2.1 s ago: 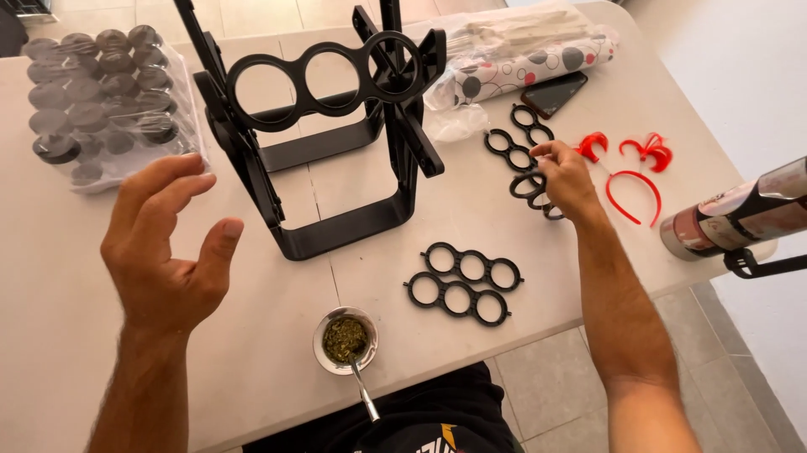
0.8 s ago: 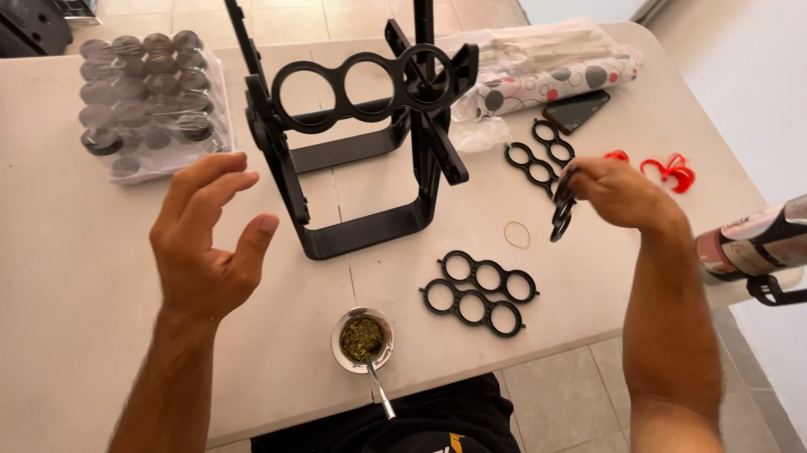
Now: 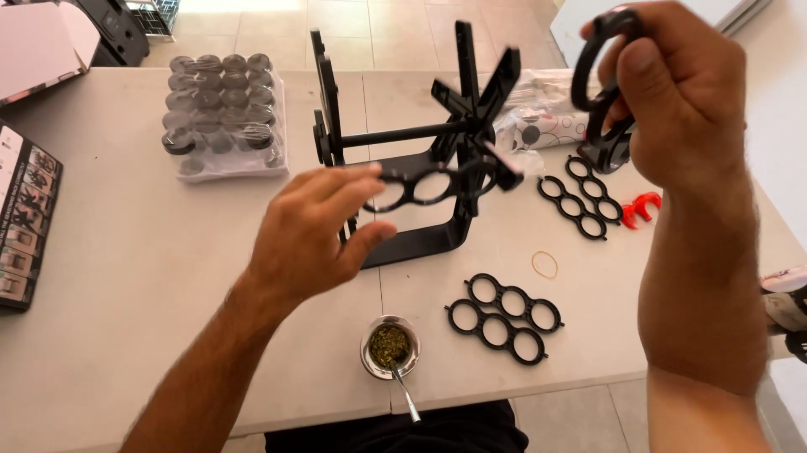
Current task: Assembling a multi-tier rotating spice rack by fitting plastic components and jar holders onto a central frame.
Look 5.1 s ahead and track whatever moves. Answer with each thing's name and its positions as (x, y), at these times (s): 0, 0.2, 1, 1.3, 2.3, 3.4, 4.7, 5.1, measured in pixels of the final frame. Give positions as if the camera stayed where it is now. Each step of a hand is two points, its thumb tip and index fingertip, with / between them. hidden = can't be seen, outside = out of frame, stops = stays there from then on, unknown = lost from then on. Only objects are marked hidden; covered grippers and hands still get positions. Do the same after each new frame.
black three-ring jar holder: (431, 186) (427, 214) stops
black three-ring jar holder: (605, 88) (549, 124) (458, 164) (433, 149) (438, 155) (414, 158) (417, 162) (414, 204)
left hand: (396, 226)/(385, 187) (379, 264)/(360, 248) (445, 203)/(432, 128) (424, 184)/(399, 124) (434, 191)/(415, 137) (341, 180)/(327, 150) (358, 192)/(335, 152) (377, 245)/(362, 221)
right hand: (634, 39)/(594, 28) (542, 91)/(515, 68) (468, 156)/(451, 65) (537, 141)/(513, 103) (503, 170)/(507, 124) (383, 192)/(375, 143) (389, 192)/(375, 144) (415, 230)/(386, 167)

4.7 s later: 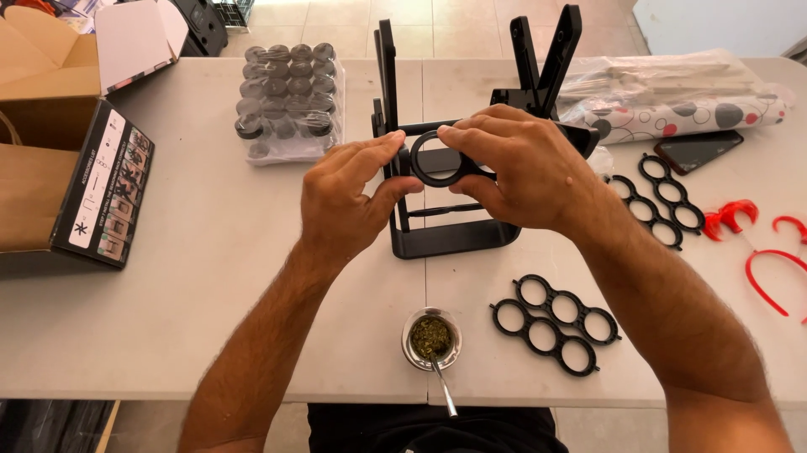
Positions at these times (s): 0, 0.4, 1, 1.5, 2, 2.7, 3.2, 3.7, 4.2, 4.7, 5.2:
black rotating spice rack frame: (456, 148) (462, 142) (468, 143) (461, 137) (461, 137) (461, 137) (470, 138) (469, 139) (464, 139) (463, 141) (455, 138)
black three-ring jar holder: (485, 154) (483, 197) stops
black three-ring jar holder: (565, 308) (565, 308) (565, 308) (565, 304) (548, 304) (535, 218) (503, 156) (502, 161) (497, 163) (491, 158) (472, 167)
left hand: (421, 182)/(401, 141) (435, 236)/(422, 210) (419, 222)/(409, 209) (384, 209)/(375, 211) (536, 311)/(517, 240) (514, 246)/(512, 187) (479, 186)/(485, 128) (475, 192)/(484, 134) (478, 189)/(499, 120) (437, 218)/(425, 121) (409, 188)/(399, 163)
right hand: (452, 183)/(442, 133) (476, 223)/(451, 158) (558, 308)/(555, 274) (556, 311)/(561, 278) (550, 283)/(545, 297) (560, 269)/(608, 205) (568, 170)/(583, 136) (568, 168)/(584, 139) (564, 169)/(582, 142) (502, 212)/(519, 157) (446, 200)/(423, 154)

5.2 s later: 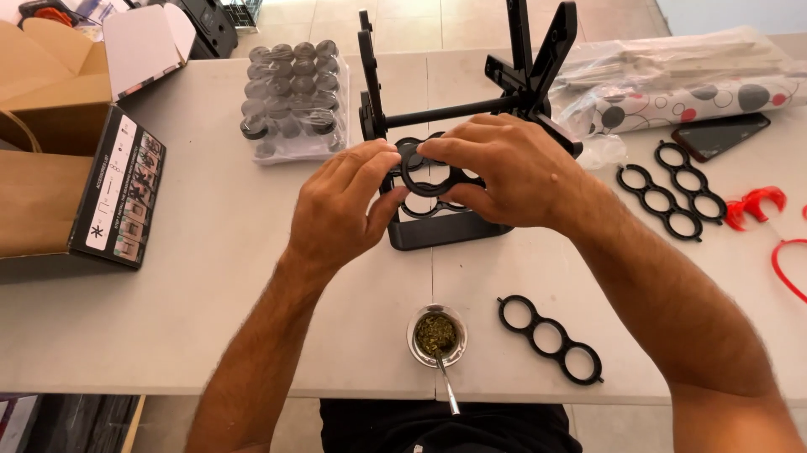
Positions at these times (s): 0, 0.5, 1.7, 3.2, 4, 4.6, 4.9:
black three-ring jar holder: (549, 338) (549, 338) (545, 335) (485, 142) stops
left hand: (406, 185)/(395, 159) (403, 185)/(393, 154) (382, 232)/(377, 231) (507, 177)/(487, 113) (509, 182)/(490, 113) (515, 189)/(486, 125) (507, 210)/(493, 117)
right hand: (446, 196)/(421, 149) (441, 195)/(419, 148) (538, 350)/(532, 299) (575, 157)/(586, 126) (571, 152)/(581, 122) (571, 153)/(582, 122) (560, 152)/(574, 126)

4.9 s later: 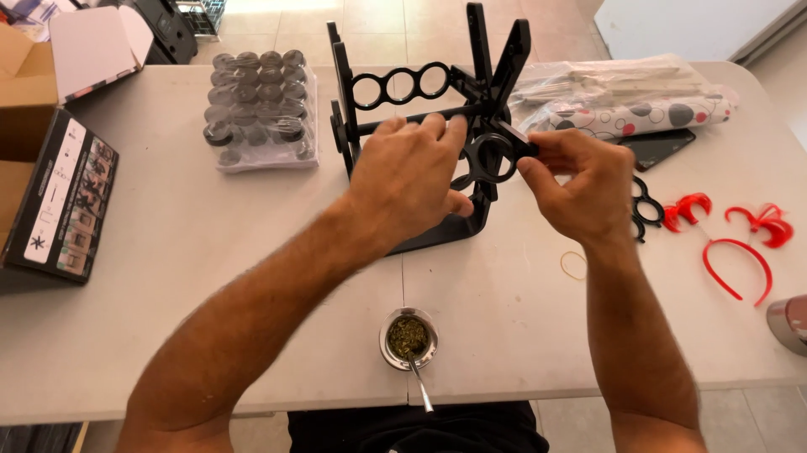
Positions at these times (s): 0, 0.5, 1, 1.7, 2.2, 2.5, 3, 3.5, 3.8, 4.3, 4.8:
black three-ring jar holder: (451, 154) (441, 166) (436, 163) (431, 168) (439, 190) stops
black three-ring jar holder: (618, 210) (618, 210) (618, 210) (618, 210) (618, 210) (612, 204) (653, 160) (456, 151) (449, 154) stops
left hand: (473, 212)/(459, 125) (377, 198)/(371, 151) (371, 187)/(366, 163) (366, 192)/(358, 173) (386, 233)/(381, 219) (392, 228)/(386, 223) (365, 207)/(360, 189) (441, 152)/(416, 176) (431, 135)/(406, 164) (423, 128)/(424, 160) (425, 132)/(426, 163)
right hand: (521, 159)/(532, 135) (385, 213)/(381, 148) (382, 204)/(379, 146) (393, 207)/(401, 148) (661, 148)/(665, 154) (592, 222)/(614, 199) (651, 165)/(641, 144) (542, 143)/(561, 103) (508, 182)/(522, 130) (511, 173)/(521, 130) (511, 172)/(520, 131)

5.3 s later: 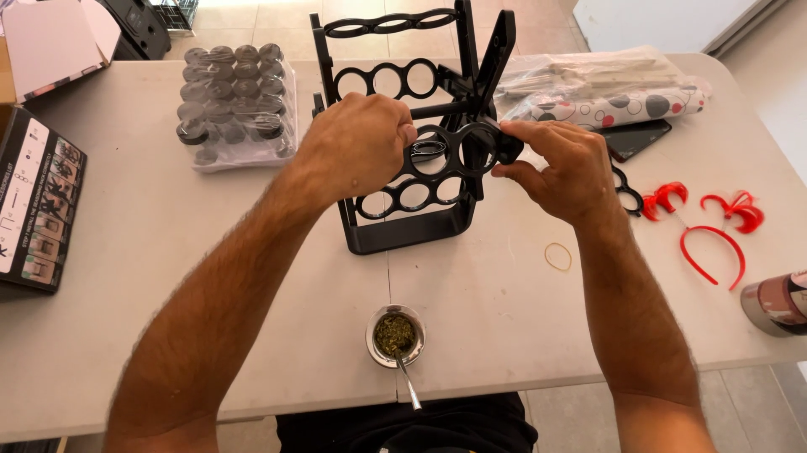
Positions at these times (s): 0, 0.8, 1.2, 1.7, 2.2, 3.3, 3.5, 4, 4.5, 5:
black rotating spice rack frame: (403, 131) (401, 133) (399, 132) (404, 130) (423, 133) (420, 134) (420, 134) (420, 134) (415, 130) (413, 130)
black three-ring jar holder: (430, 148) (423, 162) (427, 162) (418, 169) (420, 200) stops
black three-ring jar holder: (614, 180) (614, 180) (614, 180) (614, 180) (614, 180) (623, 188) (666, 143) (497, 180) (437, 158) (440, 160)
left hand: (405, 127)/(407, 156) (360, 183)/(351, 146) (368, 185)/(353, 158) (365, 189)/(357, 149) (384, 241)/(380, 213) (325, 222)/(318, 224) (347, 217)/(342, 209) (473, 173)/(506, 143) (425, 155)/(407, 168) (428, 145)/(428, 153)
right hand: (494, 167)/(503, 125) (383, 195)/(363, 145) (385, 201)/(369, 150) (375, 209)/(360, 153) (628, 168)/(642, 154) (643, 211)/(637, 203) (679, 161)/(687, 129) (524, 171)/(517, 146) (531, 143)/(540, 115) (525, 149)/(521, 127)

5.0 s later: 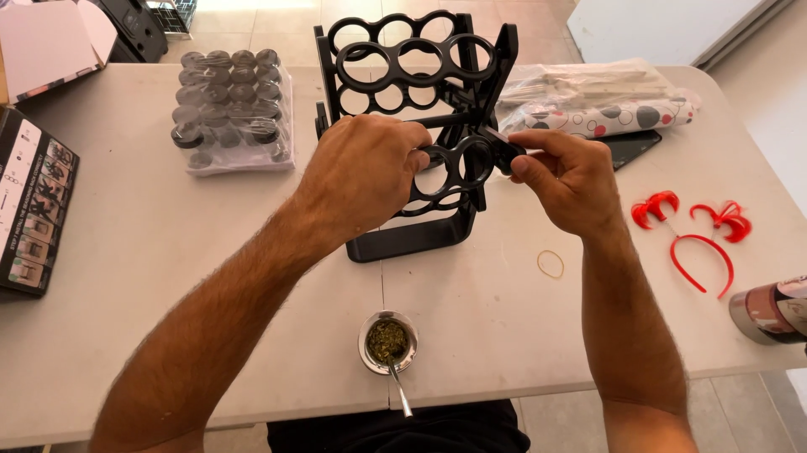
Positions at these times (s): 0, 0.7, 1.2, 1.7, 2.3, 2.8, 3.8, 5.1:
black rotating spice rack frame: (406, 138) (403, 140) (411, 140) (410, 138) (410, 139) (402, 135) (422, 143) (399, 87)
black three-ring jar holder: (432, 169) (433, 169) (435, 182) (437, 167) (437, 171) (416, 191) stops
left hand: (421, 154)/(421, 161) (426, 155)/(432, 156) (377, 218)/(364, 170) (372, 190)/(361, 165) (381, 207)/(362, 160) (356, 201)/(346, 170) (386, 53)/(370, 9) (341, 182)/(326, 163)
right hand: (516, 159)/(513, 137) (510, 156)/(512, 136) (403, 209)/(394, 155) (406, 193)/(408, 142) (401, 201)/(408, 149) (416, 221)/(428, 169) (512, 317)/(519, 311) (437, 186)/(445, 175)

